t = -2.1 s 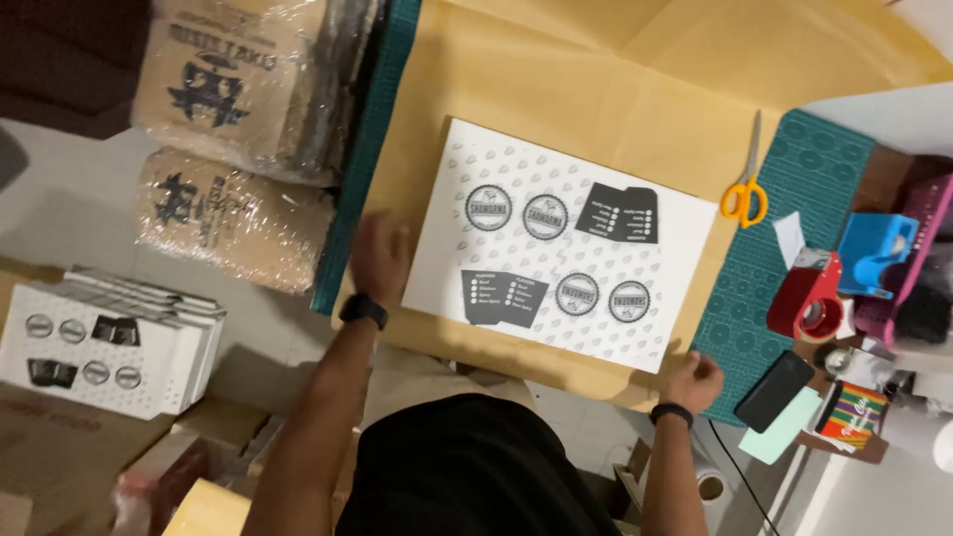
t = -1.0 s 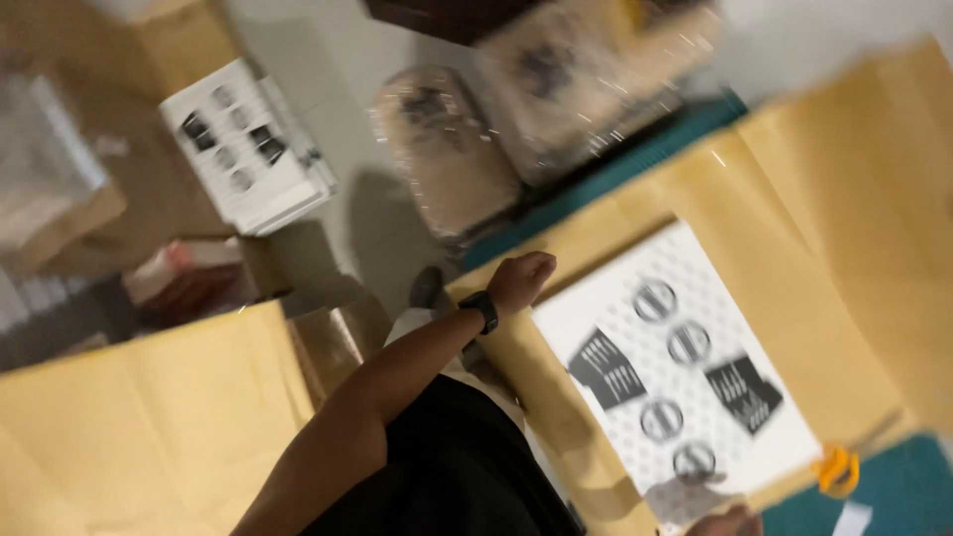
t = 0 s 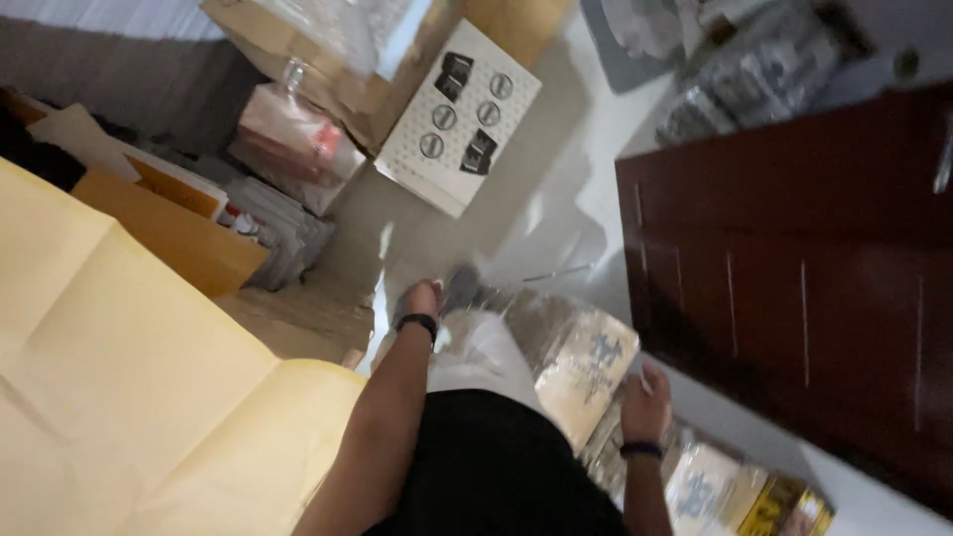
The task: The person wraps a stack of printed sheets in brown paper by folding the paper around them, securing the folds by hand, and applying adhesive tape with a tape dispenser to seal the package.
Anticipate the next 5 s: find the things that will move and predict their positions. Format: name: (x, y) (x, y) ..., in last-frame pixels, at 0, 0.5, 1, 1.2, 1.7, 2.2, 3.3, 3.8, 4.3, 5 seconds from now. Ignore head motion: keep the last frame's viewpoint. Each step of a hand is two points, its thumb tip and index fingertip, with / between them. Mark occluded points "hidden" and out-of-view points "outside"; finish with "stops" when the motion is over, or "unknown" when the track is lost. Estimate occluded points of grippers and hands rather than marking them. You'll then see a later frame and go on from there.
batch of printed sheets: (459, 115) (459, 115) (459, 115) (459, 115) (458, 113) (454, 105) (488, 230) (446, 441) (468, 470) outside
left hand: (435, 296)/(437, 292) (427, 257)/(427, 263) (468, 237)/(461, 243) (457, 218)/(449, 223) (438, 179)/(447, 186) (424, 162)/(438, 169) (519, 285)/(537, 283) (535, 429)/(540, 403) (566, 435)/(565, 399) outside/(564, 535)
right hand: (634, 376)/(643, 364) (617, 146)/(619, 132) (586, 140)/(588, 137) (555, 93)/(560, 93) (506, 60)/(509, 65) (500, 60)/(509, 64) (465, 150)/(481, 131) unknown

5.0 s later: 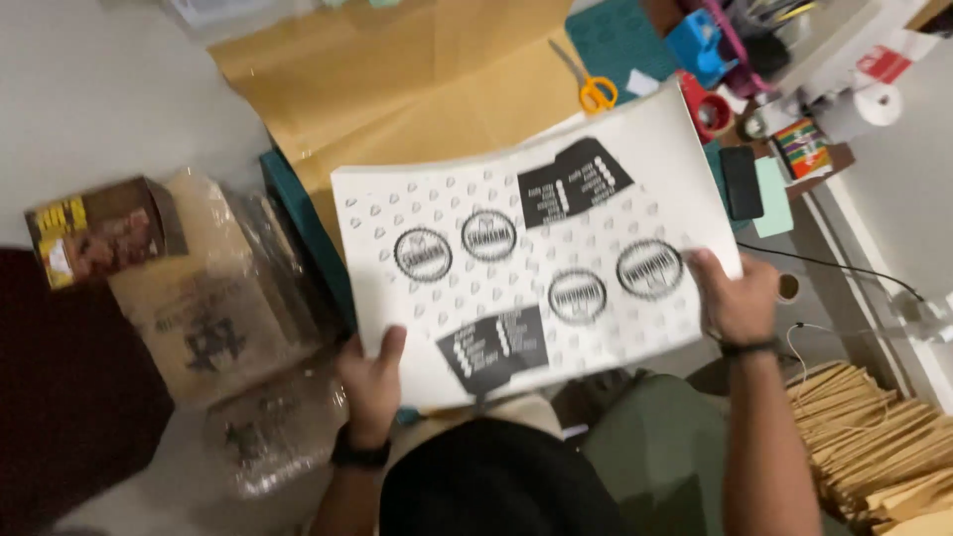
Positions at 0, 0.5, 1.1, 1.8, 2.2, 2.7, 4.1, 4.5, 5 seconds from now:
batch of printed sheets: (533, 261) (519, 253) (520, 249) (527, 238) (546, 239) (561, 229) (518, 248) (523, 249) (524, 243)
left hand: (400, 335)/(390, 331) (452, 293)/(431, 321) (463, 324)/(446, 345) (424, 228)/(390, 211) (552, 107)/(520, 147) (582, 100)/(530, 133) (362, 297)/(400, 306) (380, 278)/(401, 290) (383, 273)/(399, 292)
right hand: (689, 260)/(701, 288) (615, 211)/(628, 227) (622, 212)/(632, 218) (678, 238)/(672, 238) (629, 240)/(620, 254) (628, 240)/(616, 256) (615, 183)/(612, 191) (607, 192)/(608, 194) (601, 180)/(601, 193)

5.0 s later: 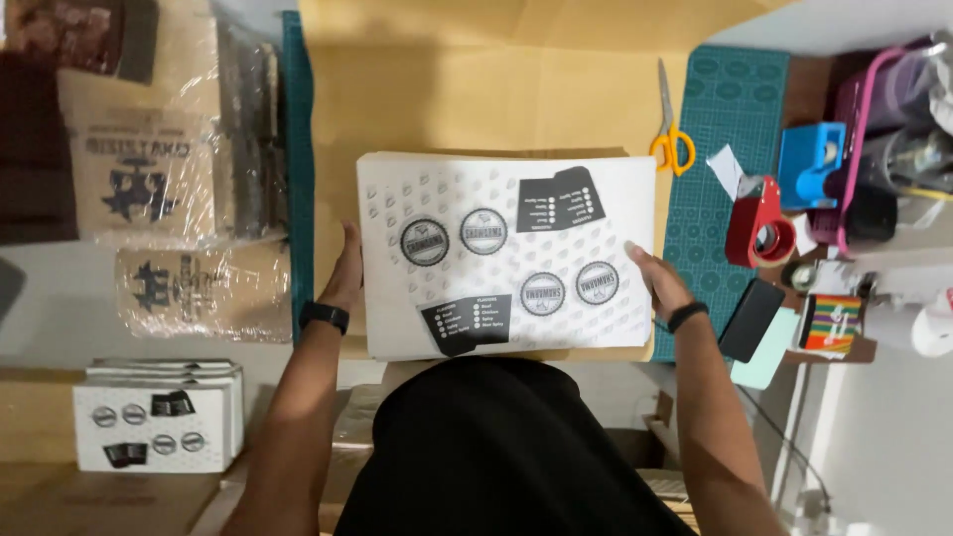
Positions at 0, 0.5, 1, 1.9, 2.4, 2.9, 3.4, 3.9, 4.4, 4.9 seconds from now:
batch of printed sheets: (509, 256) (510, 247) (493, 245) (485, 251) (498, 244) (511, 245) (507, 254) (503, 252) (512, 232) (512, 232)
left hand: (347, 210)/(363, 228) (382, 273)/(363, 253) (332, 353)/(362, 342) (321, 327)/(387, 307) (333, 317)/(346, 320) (394, 270)/(387, 278) (390, 274)/(384, 282) (400, 279)/(389, 288) (294, 343)/(257, 339) (315, 364)/(320, 356)
right hand: (623, 238)/(618, 245) (627, 284)/(624, 283) (502, 207)/(526, 161) (338, 179)/(380, 157) (505, 113)/(523, 77) (631, 284)/(629, 286) (639, 294)/(632, 299) (623, 297)/(622, 307) (656, 366)/(668, 380) (625, 380)/(635, 360)

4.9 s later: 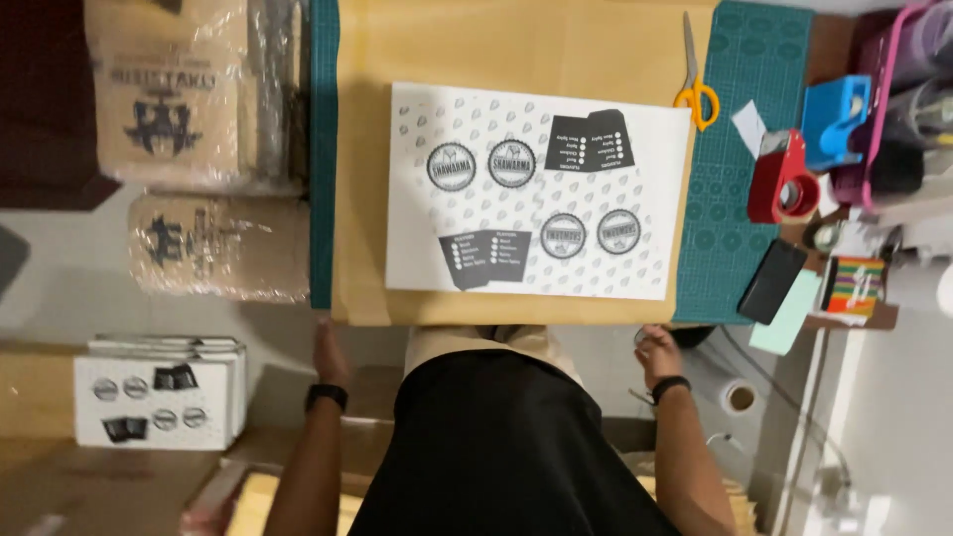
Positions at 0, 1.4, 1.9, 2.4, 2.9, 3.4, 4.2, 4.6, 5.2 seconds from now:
batch of printed sheets: (536, 194) (536, 194) (536, 194) (536, 194) (542, 151) (539, 145) stops
large brown wrapping paper: (521, 57) (528, 262) (511, 221) (508, 229) (509, 226) (501, 231) (501, 228) (503, 227) (487, 201)
left hand: (325, 317)/(329, 314) (278, 284)/(292, 259) (312, 201)/(313, 214) (377, 156)/(351, 134) (535, 122)/(540, 100) (538, 123)/(539, 100) (538, 123)/(542, 100) (542, 118)/(552, 69) (507, 264)/(517, 226)
right hand: (638, 348)/(648, 328) (741, 303)/(744, 305) (690, 242)/(724, 234) (516, 208)/(537, 194) (516, 203)/(535, 193) (513, 186)/(532, 184) (515, 181)/(534, 183) (519, 180)/(538, 174) (509, 195)/(518, 183)

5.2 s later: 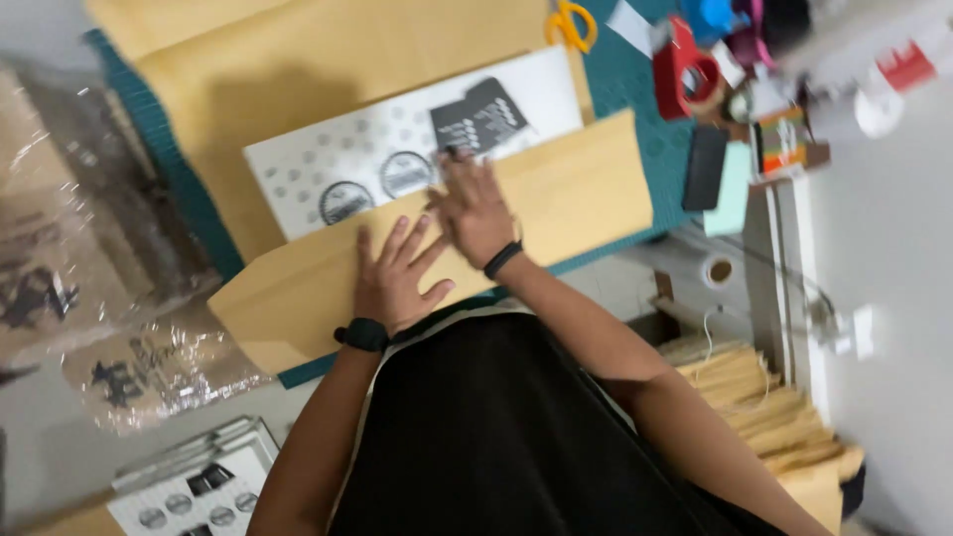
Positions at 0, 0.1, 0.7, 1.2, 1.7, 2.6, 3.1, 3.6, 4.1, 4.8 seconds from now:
large brown wrapping paper: (410, 216) (407, 212) (433, 205) (396, 77) (369, 80) (444, 206) (443, 208) (442, 218) (442, 197) (427, 163)
orange-handled scissors: (569, 21) (569, 21) (569, 21) outside outside stops
left hand: (452, 281)/(444, 242) (454, 282)/(441, 246) (457, 282)/(456, 236) (455, 284)/(451, 240) (454, 284)/(453, 235) (429, 277)/(412, 254) (251, 301)/(263, 299) (251, 315)/(246, 315) (165, 280)/(168, 282) (157, 267)/(143, 272)
right hand: (424, 213)/(427, 197) (434, 243)/(427, 215) (618, 101)/(629, 76) (578, 43)/(584, 8) outside (550, 277)/(536, 277) (538, 278)/(531, 270) (632, 134)/(648, 117) (690, 52)/(690, 57) (688, 64)/(708, 55)

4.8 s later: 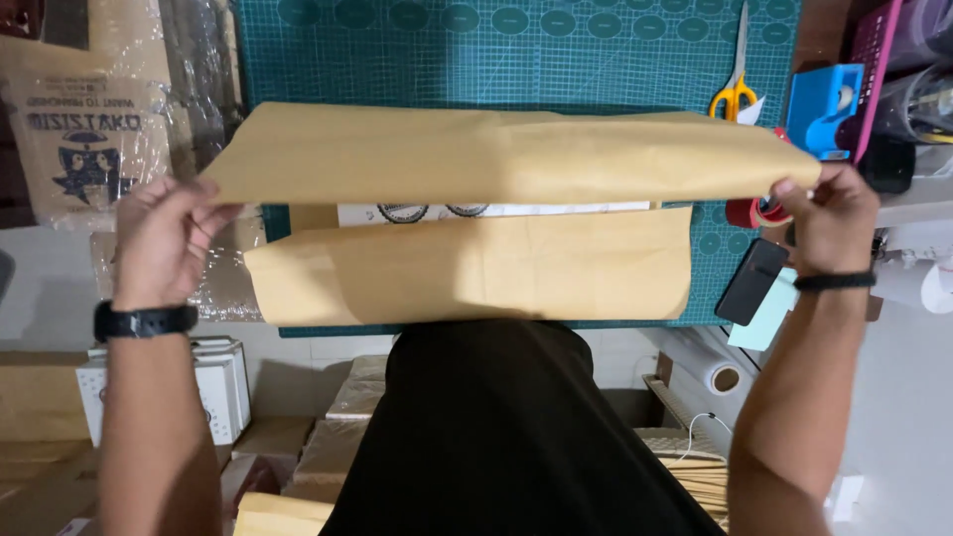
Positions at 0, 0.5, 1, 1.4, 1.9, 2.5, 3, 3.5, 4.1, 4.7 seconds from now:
large brown wrapping paper: (491, 186) (491, 216) (481, 217) (486, 212) (476, 210) (478, 205) (471, 205) (483, 209) (480, 218) (491, 210)
left hand: (213, 192)/(199, 193) (272, 250)/(250, 257) (365, 281)/(370, 275) (480, 227)/(468, 223) (476, 226)/(460, 221) (474, 217)/(458, 216) (470, 220)/(453, 217) (476, 223)/(470, 225) (209, 220)/(231, 228) (280, 247)/(270, 244)
right hand: (774, 182)/(798, 182) (698, 229)/(729, 238) (694, 240)/(727, 240) (698, 234)/(726, 229) (568, 229)/(563, 249) (642, 222)/(622, 243) (775, 235)/(771, 238) (514, 240)/(493, 258) (508, 232)/(496, 258) (514, 233)/(499, 251)

